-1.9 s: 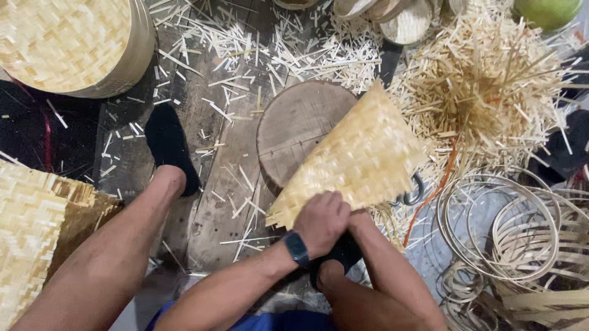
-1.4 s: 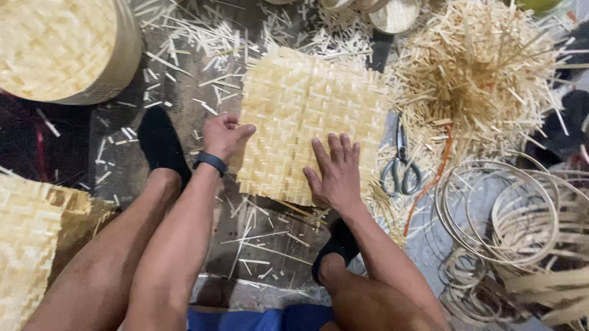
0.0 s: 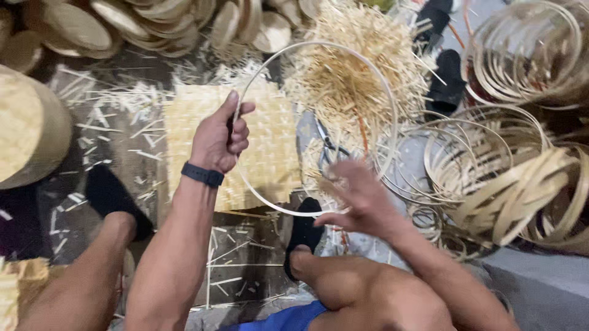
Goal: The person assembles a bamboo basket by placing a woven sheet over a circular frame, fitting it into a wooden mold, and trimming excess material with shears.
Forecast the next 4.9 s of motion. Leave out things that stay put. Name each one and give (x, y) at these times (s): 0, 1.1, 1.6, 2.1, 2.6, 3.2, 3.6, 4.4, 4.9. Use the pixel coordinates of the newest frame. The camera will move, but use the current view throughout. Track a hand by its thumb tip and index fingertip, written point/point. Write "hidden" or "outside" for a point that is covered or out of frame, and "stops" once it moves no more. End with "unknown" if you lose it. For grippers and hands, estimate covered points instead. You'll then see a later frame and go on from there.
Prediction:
thin bamboo hoop: (315, 129) (281, 163) (268, 153) (263, 143) (229, 138) (230, 150) (231, 150) (229, 148) (228, 143)
left hand: (225, 91)/(245, 107) (203, 132)/(210, 153) (180, 140)/(193, 146) (177, 141)/(183, 161) (161, 149)/(164, 145) (180, 170)/(177, 163) (180, 168)/(174, 161) (178, 165)/(175, 162) (194, 121)/(178, 107)
right hand: (321, 224)/(323, 183) (352, 115)/(343, 135) (348, 107)/(329, 124) (351, 89)/(354, 117) (296, 126)/(297, 116) (285, 144)/(289, 138) (284, 143)/(286, 140) (285, 142)/(286, 142) (222, 204)/(223, 164)

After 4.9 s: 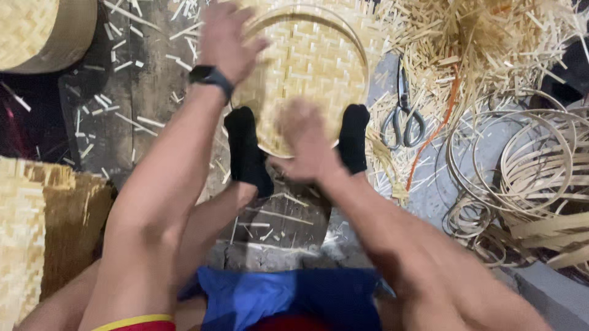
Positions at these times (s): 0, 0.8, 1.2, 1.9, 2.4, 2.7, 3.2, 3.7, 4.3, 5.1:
woven bamboo sheet: (302, 74) (303, 101) (297, 106) (297, 117) (290, 113) (289, 101) (295, 95) (307, 61) (316, 123) (311, 132)
thin bamboo hoop: (299, 81) (303, 101) (297, 106) (300, 117) (295, 113) (289, 105) (295, 99) (307, 61) (316, 123) (311, 134)
round wooden mold: hidden hidden hidden hidden hidden hidden hidden (303, 81) (313, 124) (309, 133)
left hand: (265, 39)/(250, 12) (316, 24)/(304, 39) (312, 31)/(294, 39) (251, 49)/(240, 63) (247, 42)/(252, 58) (226, 72)/(207, 72) (215, 66)/(216, 81) (203, 42)/(229, 50) (286, 115)/(248, 96) (291, 136)/(282, 96)
right hand: (273, 153)/(287, 107) (331, 35)/(330, 41) (351, 44)/(348, 68) (267, 23)/(298, 47) (269, 28)/(293, 52) (331, 84)/(336, 61) (369, 128)/(376, 119) (410, 77)/(372, 72) (362, 119)/(379, 102) (389, 133)/(400, 124)

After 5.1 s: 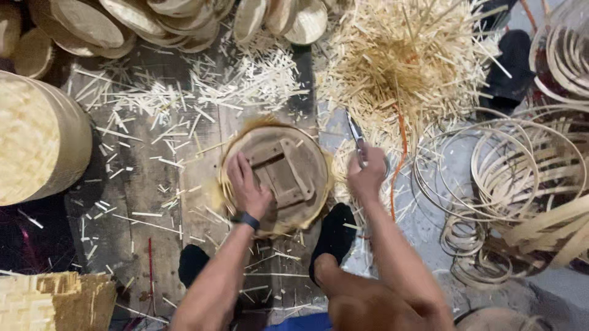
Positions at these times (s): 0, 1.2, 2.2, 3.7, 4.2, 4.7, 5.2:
round wooden mold: (276, 177) (272, 170) (269, 171) (272, 171) (268, 173) (263, 180) (265, 179)
metal shears: (358, 143) (334, 176) (342, 164) (317, 145) (315, 143) (311, 148) (310, 145)
left hand: (262, 183)/(241, 151) (304, 187)/(303, 151) (308, 190)/(280, 158) (287, 217)/(292, 177) (307, 180)/(270, 160) (293, 188)/(270, 158) (289, 203)/(283, 163)
right hand: (353, 156)/(361, 146) (335, 190)/(351, 184) (347, 176)/(359, 170) (331, 158)/(347, 150) (324, 156)/(329, 147) (323, 169)/(325, 154) (328, 157)/(329, 149)

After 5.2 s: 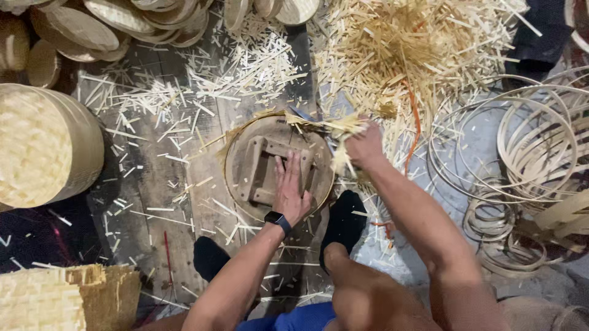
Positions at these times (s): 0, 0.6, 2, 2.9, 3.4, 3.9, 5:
metal shears: (327, 131) (345, 141) (340, 145) (324, 138) (382, 135) (383, 130) (383, 130)
left hand: (303, 194)/(295, 153) (288, 199)/(298, 159) (288, 213)/(296, 170) (270, 204)/(290, 187) (291, 160)/(289, 159) (314, 133)/(306, 131) (237, 194)/(236, 192)
right hand: (346, 144)/(347, 135) (361, 152)/(369, 146) (355, 150)/(363, 144) (335, 149)/(346, 134) (384, 153)/(407, 144) (330, 175)/(332, 176) (331, 187)/(335, 186)

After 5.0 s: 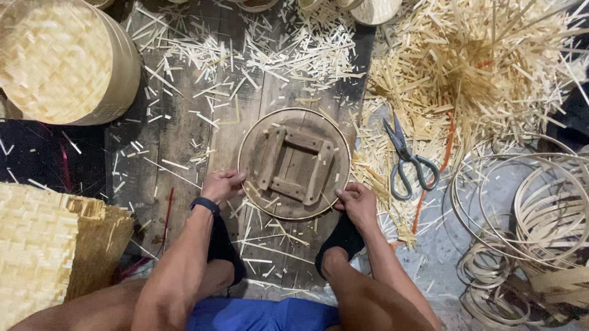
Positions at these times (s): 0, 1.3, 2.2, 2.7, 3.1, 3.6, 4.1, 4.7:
woven bamboo sheet: hidden (340, 132) (300, 125) (289, 108) outside (4, 61) (24, 73) (24, 73)
thin bamboo hoop: (294, 164) (340, 137) (299, 124) (289, 108) outside (6, 61) (24, 73) (24, 73)
round wooden mold: (294, 164) (340, 154) hidden hidden (276, 126) stops
woven bamboo sheet: (37, 250) (37, 250) (37, 250) (37, 250) (37, 250) (37, 250) (37, 250) outside
left hand: (242, 175)/(240, 174) (303, 169)/(292, 149) (243, 64)/(241, 78) (297, 177)/(305, 158) (102, 116)/(104, 100) (103, 112)/(104, 96) (106, 260)/(29, 236) outside
right hand: (339, 190)/(342, 190) (373, 131)/(348, 123) (381, 171)/(357, 166) (366, 180)/(359, 180) (365, 174)/(360, 173) stops

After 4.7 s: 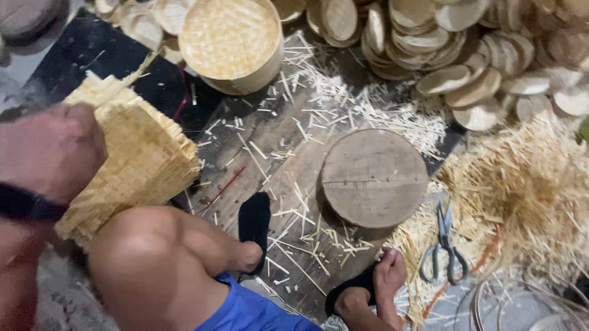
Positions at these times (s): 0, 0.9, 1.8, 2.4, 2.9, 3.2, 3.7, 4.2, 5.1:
woven bamboo sheet: (115, 87) (359, 202) (388, 204) (366, 183) (367, 182) (383, 180) stops
thin bamboo hoop: hidden hidden hidden hidden outside outside (454, 183) (433, 183) (411, 220)
left hand: (140, 138)/(121, 108) (323, 178)/(314, 165) (343, 199)/(343, 191) (349, 205)/(359, 174) (353, 205)/(367, 182) (375, 211)/(388, 173) (379, 110)/(385, 130) (359, 106)/(347, 120) (377, 131)/(364, 152)
right hand: (392, 251)/(385, 250) (403, 252)/(407, 251) (352, 226)/(365, 207) (365, 219)/(382, 199) outside outside (556, 248)/outside outside/(549, 210) (545, 207)/(523, 233)

